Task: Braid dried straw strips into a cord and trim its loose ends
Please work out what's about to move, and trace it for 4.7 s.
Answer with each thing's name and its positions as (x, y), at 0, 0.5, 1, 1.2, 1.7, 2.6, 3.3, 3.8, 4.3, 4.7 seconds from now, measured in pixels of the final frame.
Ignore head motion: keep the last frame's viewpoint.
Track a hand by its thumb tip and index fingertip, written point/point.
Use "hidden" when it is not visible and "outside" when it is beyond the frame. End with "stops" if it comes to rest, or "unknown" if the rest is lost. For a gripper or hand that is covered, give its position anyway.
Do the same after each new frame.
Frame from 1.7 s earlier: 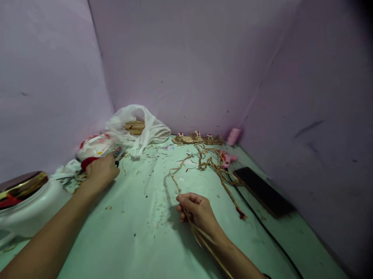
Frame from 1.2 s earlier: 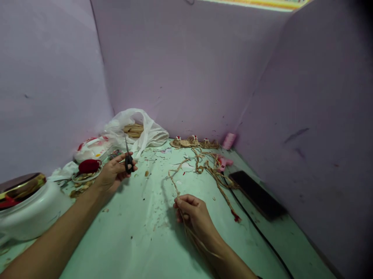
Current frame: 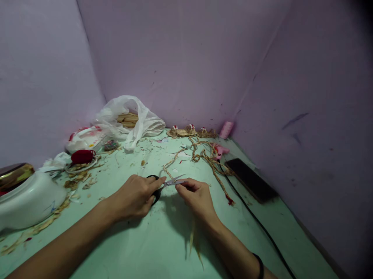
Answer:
black-handled scissors: (165, 184) (149, 168) (153, 170) (157, 172) (157, 168) (159, 169) (164, 185) (165, 185) (163, 179) (154, 172)
braided straw cord: (172, 178) (169, 181) (158, 200) (158, 201) (168, 186) (174, 173) (174, 172) (173, 175) (175, 173) (179, 172)
left hand: (150, 196)/(168, 180) (158, 171)/(154, 167) (162, 174)/(157, 170) (165, 180)/(160, 173) (166, 177)/(161, 166) (166, 180)/(162, 171) (155, 196)/(167, 179) (153, 196)/(170, 180) (156, 189)/(167, 179) (159, 184)/(159, 176)
right hand: (178, 186)/(174, 187) (171, 190)/(171, 190) (162, 219)/(159, 220) (164, 223)/(160, 225) (163, 199)/(160, 205) (175, 183)/(172, 182) (180, 187)/(177, 190) (181, 190)/(179, 196) (182, 186)/(176, 186) (181, 177)/(175, 179)

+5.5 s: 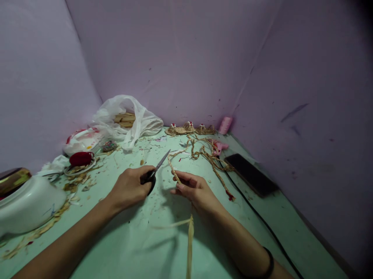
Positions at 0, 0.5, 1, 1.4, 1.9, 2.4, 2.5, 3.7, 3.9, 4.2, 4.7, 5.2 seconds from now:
black-handled scissors: (154, 170) (163, 183) (163, 184) (159, 177) (155, 172) (148, 165) (149, 165) (150, 167) (154, 168) (157, 170) (157, 168) (165, 182)
braided straw cord: (174, 172) (175, 170) (173, 173) (176, 173) (162, 186) (155, 188) (155, 188) (161, 189) (161, 190) (160, 190) (165, 185) (174, 172)
left hand: (149, 183)/(158, 175) (153, 194)/(164, 177) (151, 196)/(166, 181) (152, 189)/(161, 179) (164, 175)/(160, 169) (159, 172)/(152, 162) (160, 173)/(152, 162) (160, 169)/(153, 163) (164, 172)/(157, 167) (166, 177)/(160, 167) (165, 174)/(159, 167) (157, 195)/(167, 176)
right hand: (175, 186)/(172, 173) (179, 182)/(182, 172) (176, 185)/(180, 172) (178, 181)/(182, 173) (165, 196)/(166, 188) (159, 205)/(158, 202) (158, 205)/(157, 204) (160, 216)/(156, 207) (162, 218)/(154, 207) (159, 203)/(161, 205) (165, 195)/(168, 193) (177, 183)/(175, 179)

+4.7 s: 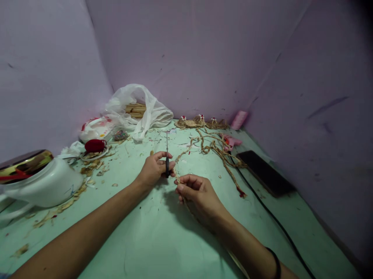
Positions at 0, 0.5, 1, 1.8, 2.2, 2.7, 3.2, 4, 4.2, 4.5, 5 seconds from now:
black-handled scissors: (167, 159) (175, 173) (174, 174) (160, 163) (155, 152) (151, 147) (153, 150) (174, 175) (173, 176) (173, 177) (173, 172)
braided straw cord: (176, 176) (186, 164) (186, 162) (173, 175) (162, 176) (162, 175) (170, 170) (177, 163) (177, 164) (177, 165) (180, 163)
left hand: (176, 165)/(169, 158) (167, 184)/(177, 167) (164, 185)/(181, 174) (167, 159)/(168, 162) (162, 155)/(161, 148) (163, 153)/(154, 144) (161, 152)/(155, 148) (163, 186)/(176, 168) (163, 187)/(177, 170) (162, 188)/(179, 172) (167, 182)/(177, 175)
right hand: (177, 185)/(179, 183) (189, 175)/(186, 170) (188, 175)/(186, 175) (175, 191)/(175, 188) (170, 207)/(170, 204) (167, 193)/(166, 193) (175, 183)/(176, 183) (187, 175)/(185, 172) (188, 176)/(184, 174) (187, 177)/(183, 174) (187, 174)/(187, 174)

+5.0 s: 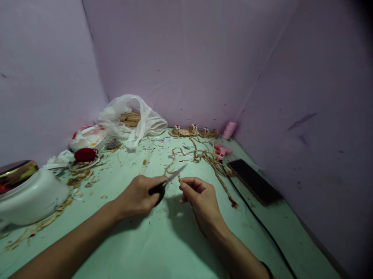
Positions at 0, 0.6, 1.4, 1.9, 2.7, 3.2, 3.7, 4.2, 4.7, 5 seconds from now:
black-handled scissors: (166, 182) (151, 167) (163, 174) (165, 179) (168, 186) (154, 171) (168, 186) (169, 187) (157, 170) (158, 167)
braided straw cord: (173, 173) (161, 186) (166, 195) (180, 171) (179, 172) (177, 175) (177, 172) (179, 171) (179, 175) (170, 188)
left hand: (159, 193)/(170, 185) (161, 175)/(157, 165) (173, 183)/(166, 172) unknown
right hand: (179, 184)/(180, 184) (163, 203)/(163, 199) (162, 202)/(162, 205) (181, 185)/(180, 180) (179, 188)/(176, 184) (178, 192)/(175, 178) (179, 190)/(176, 178) (178, 189)/(176, 179) (179, 193)/(176, 183) (174, 213)/(168, 209)

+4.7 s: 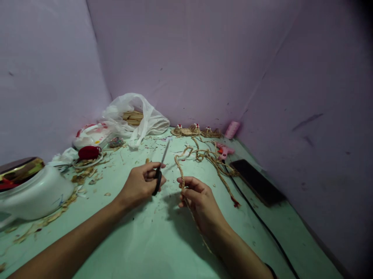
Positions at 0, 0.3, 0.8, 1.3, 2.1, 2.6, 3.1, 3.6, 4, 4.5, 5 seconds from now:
black-handled scissors: (160, 169) (161, 166) (162, 167) (166, 169) (170, 183) (165, 173) (164, 173) (163, 173) (164, 179) (175, 188) (170, 183)
braided straw cord: (182, 174) (173, 186) (170, 186) (175, 181) (183, 173) (183, 174) (181, 176) (180, 179) (171, 186) (184, 181) (177, 183)
left hand: (166, 180)/(166, 170) (168, 171)/(165, 167) (174, 173)/(166, 164) (176, 176)/(170, 170) (159, 194)/(174, 176) (159, 189)/(171, 179) (168, 185)/(168, 175) (165, 184)/(167, 174) (171, 189)/(171, 176) (184, 201)/(176, 184) (179, 195)/(171, 180)
right hand: (182, 192)/(179, 181) (176, 212)/(171, 207) (171, 202)/(164, 198) (173, 190)/(170, 188) (180, 186)/(179, 187) (181, 185)/(180, 183) (178, 192)/(178, 186) (181, 196)/(177, 180) (171, 207)/(169, 201) (178, 188)/(179, 177) (179, 188)/(178, 180)

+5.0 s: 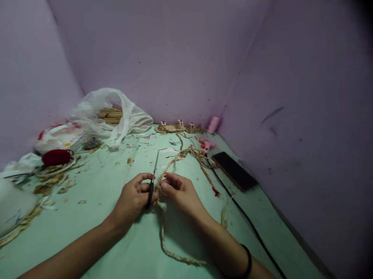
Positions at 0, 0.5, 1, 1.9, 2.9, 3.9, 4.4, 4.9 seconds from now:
black-handled scissors: (153, 183) (154, 193) (156, 192) (151, 183) (152, 183) (156, 186) (154, 189) (155, 190)
left hand: (161, 194)/(154, 180) (159, 204)/(155, 190) (159, 202)/(156, 189) (160, 192)/(151, 178) (147, 195)/(152, 181) (145, 200)/(156, 182) (145, 201)/(156, 180) (140, 203)/(157, 183)
right hand: (161, 187)/(161, 179) (218, 152)/(213, 138) (210, 155)/(208, 142) (153, 196)/(146, 193) (168, 188)/(166, 184) (163, 195)/(160, 190) (169, 188)/(165, 183) (168, 192)/(164, 188)

